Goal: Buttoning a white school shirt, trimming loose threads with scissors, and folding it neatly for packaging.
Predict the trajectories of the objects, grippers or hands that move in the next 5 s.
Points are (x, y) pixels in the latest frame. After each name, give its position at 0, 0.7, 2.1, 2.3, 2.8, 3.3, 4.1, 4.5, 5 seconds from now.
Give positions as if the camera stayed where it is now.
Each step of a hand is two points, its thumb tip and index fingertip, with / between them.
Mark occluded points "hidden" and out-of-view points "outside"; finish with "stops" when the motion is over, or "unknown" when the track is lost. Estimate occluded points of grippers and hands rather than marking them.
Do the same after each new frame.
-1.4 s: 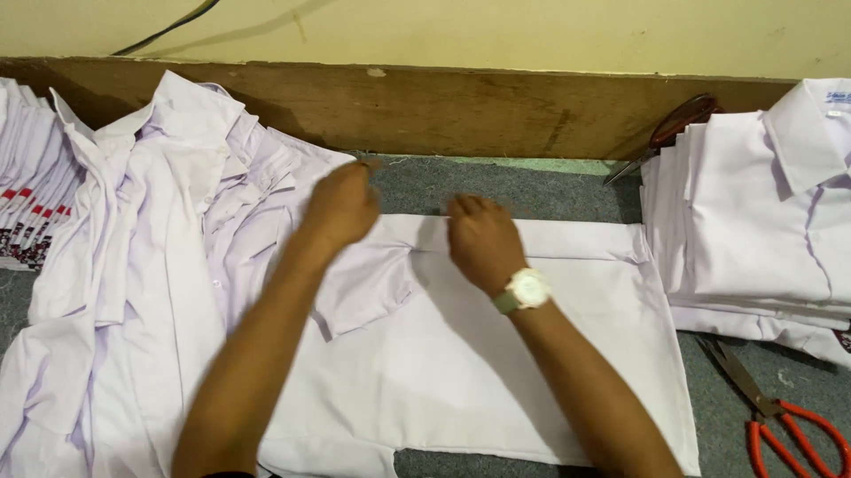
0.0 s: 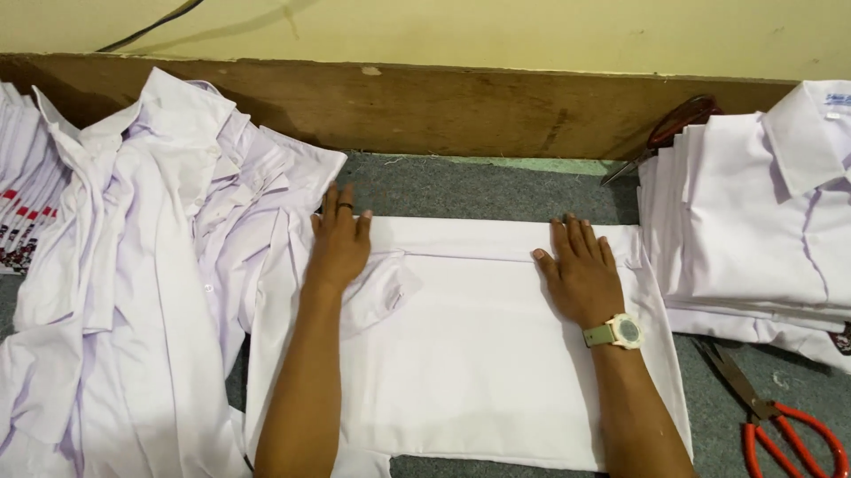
left hand: (370, 215)/(354, 186) (336, 228)/(337, 214) (342, 219)/(322, 205) (327, 218)/(312, 200) (432, 247)/(423, 210) (437, 243)/(417, 216) (316, 174)/(328, 167) (424, 190)/(428, 182) (313, 184)/(318, 180)
right hand: (537, 252)/(556, 226) (410, 302)/(400, 296) (560, 241)/(590, 223) (561, 241)/(591, 222) (445, 232)/(461, 202) (567, 240)/(596, 219) (564, 239)/(597, 220) (564, 241)/(600, 223) (556, 241)/(590, 215)

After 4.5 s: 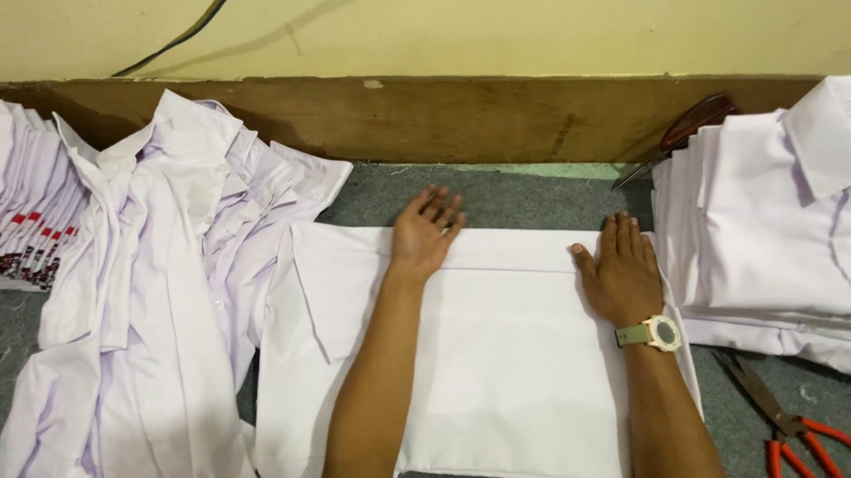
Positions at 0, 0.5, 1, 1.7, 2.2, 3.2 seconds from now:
left hand: (429, 197)/(432, 188) (319, 196)/(324, 191) (401, 190)/(408, 188) (416, 174)/(427, 171) (346, 192)/(348, 192) (482, 253)/(468, 216)
right hand: (574, 243)/(611, 222) (566, 244)/(601, 215) (461, 202)/(469, 188) (573, 192)/(575, 185) (567, 199)/(561, 193) (536, 240)/(554, 207)

